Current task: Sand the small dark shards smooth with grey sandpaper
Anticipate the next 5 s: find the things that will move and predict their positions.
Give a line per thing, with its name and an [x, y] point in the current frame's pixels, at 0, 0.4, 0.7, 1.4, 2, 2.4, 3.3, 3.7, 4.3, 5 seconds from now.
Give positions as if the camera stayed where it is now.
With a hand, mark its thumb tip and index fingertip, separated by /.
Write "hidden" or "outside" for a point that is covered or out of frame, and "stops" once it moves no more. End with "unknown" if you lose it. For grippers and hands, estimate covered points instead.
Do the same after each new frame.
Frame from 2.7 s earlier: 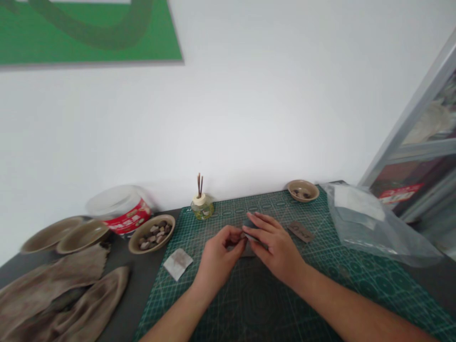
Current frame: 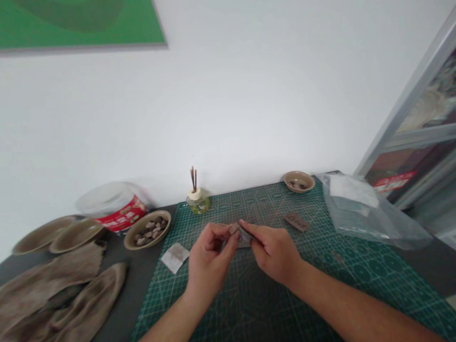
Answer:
grey sandpaper piece: [244, 235] [253, 223] [241, 232] [239, 244] [239, 241] [248, 236] [255, 227] [260, 221] [255, 226] [255, 227]
small dark shard: [234, 229] [233, 224] [236, 231] hidden hidden [238, 233] [239, 227] [241, 230] [244, 234] [244, 236]
left hand: [238, 236]/[233, 237] [236, 231]/[228, 219] [239, 236]/[236, 237] [239, 241]/[236, 248] [236, 242]/[232, 251] [239, 242]/[234, 249] [243, 235]/[240, 224] [246, 238]/[244, 229] [248, 242]/[244, 234] [250, 241]/[242, 239]
right hand: [253, 240]/[239, 221] [258, 230]/[247, 211] [253, 240]/[237, 222] [254, 248]/[236, 225] [253, 249]/[234, 229] [252, 243]/[239, 223] [251, 234]/[253, 225] [254, 226]/[255, 227] [253, 230]/[249, 231] [250, 232]/[248, 231]

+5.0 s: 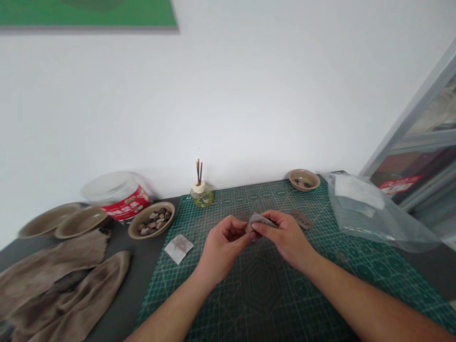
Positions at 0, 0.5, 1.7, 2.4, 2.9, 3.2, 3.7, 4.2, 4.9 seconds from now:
grey sandpaper piece: [260, 222] [261, 222] [272, 210] [266, 227] [265, 229] [264, 230] [263, 229] [254, 245] [244, 277]
small dark shard: [249, 230] [250, 232] [253, 234] [247, 229] [249, 231] [250, 233] [250, 232] [234, 214] [243, 229]
left hand: [255, 235]/[247, 233] [255, 238]/[247, 236] [257, 241]/[247, 235] [254, 237]/[251, 227] [256, 240]/[252, 230] [256, 241]/[252, 233] [255, 239]/[251, 230] [237, 220]/[234, 212] [243, 230]/[238, 232]
right hand: [255, 226]/[253, 225] [255, 227]/[253, 228] [264, 213]/[263, 216] [257, 232]/[252, 229] [257, 233]/[250, 231] [255, 234]/[251, 231] [257, 234]/[256, 235] [245, 263]/[248, 250] [245, 250]/[249, 225]

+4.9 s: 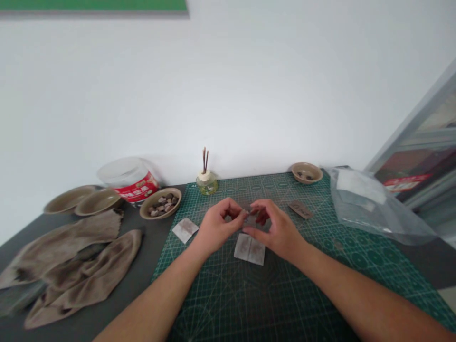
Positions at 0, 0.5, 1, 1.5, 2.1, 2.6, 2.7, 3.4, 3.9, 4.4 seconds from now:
left hand: [245, 214]/[240, 217] [247, 229]/[251, 228] [242, 247]/[244, 240] [236, 250]/[240, 247] stops
right hand: [246, 232]/[250, 210] [259, 225]/[253, 218] [254, 251]/[251, 245] [255, 257]/[252, 256] [253, 255]/[250, 253] [253, 257]/[251, 255] [255, 259]/[252, 257] [256, 264]/[252, 263] [258, 258]/[255, 257] [255, 260]/[252, 258]

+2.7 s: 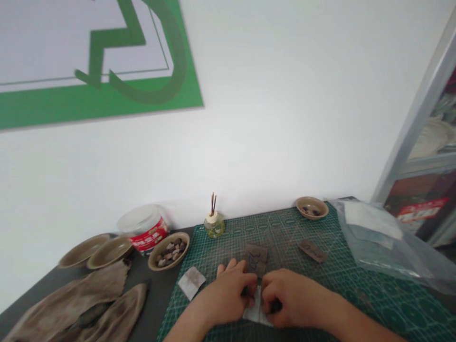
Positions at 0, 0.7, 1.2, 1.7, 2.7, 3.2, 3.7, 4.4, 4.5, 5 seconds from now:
left hand: [245, 302]/[253, 299] [246, 302]/[253, 300] [248, 303]/[252, 301] [248, 304]/[252, 301] [250, 304]/[252, 301] [250, 302]/[253, 302] [249, 301]/[253, 302] [249, 300]/[254, 298] [250, 298]/[258, 290] [249, 264]/[248, 264]
right hand: [271, 318]/[267, 315] [273, 325]/[268, 324] [275, 316]/[271, 315] [271, 319]/[268, 316] [270, 311]/[268, 310] [267, 315]/[267, 315] [270, 301]/[270, 300] [271, 311]/[268, 309] [266, 296]/[267, 292] [265, 318]/[259, 282]

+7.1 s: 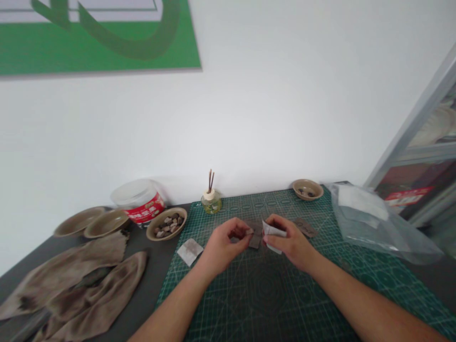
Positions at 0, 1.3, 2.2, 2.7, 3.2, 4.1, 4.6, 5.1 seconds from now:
grey sandpaper piece: [273, 237] [264, 236] [263, 232] [265, 230] [262, 232] [261, 234] [259, 240] [259, 239]
left hand: [252, 236]/[250, 234] [253, 239]/[254, 241] [256, 239]/[256, 243] [256, 241]/[257, 243] [257, 245]/[257, 233] [258, 244]/[255, 238] stops
right hand: [264, 239]/[266, 235] [260, 235]/[261, 237] [260, 233]/[258, 236] [261, 231]/[258, 234] [263, 237]/[256, 234] [264, 237]/[254, 235] stops

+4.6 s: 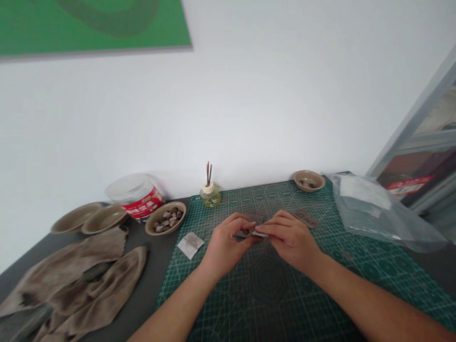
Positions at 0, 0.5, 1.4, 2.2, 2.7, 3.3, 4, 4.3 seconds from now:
grey sandpaper piece: [260, 234] [259, 232] [269, 235] [273, 219] [266, 225] [255, 228] [253, 227] [258, 224]
small dark shard: [253, 231] [253, 231] [253, 234] [250, 221] [256, 227] hidden hidden [252, 226]
left hand: [258, 238]/[257, 232] [259, 237]/[257, 231] [259, 241]/[257, 235] [252, 227]/[252, 220] [259, 231]/[255, 232] [258, 233]/[250, 237] [258, 232]/[248, 236] [258, 232]/[247, 234]
right hand: [266, 233]/[253, 230] [265, 232]/[255, 231] [262, 238]/[260, 236] [267, 224]/[270, 210] [265, 227]/[259, 222] [266, 235]/[250, 225] [264, 236]/[251, 227] [268, 229]/[257, 219]

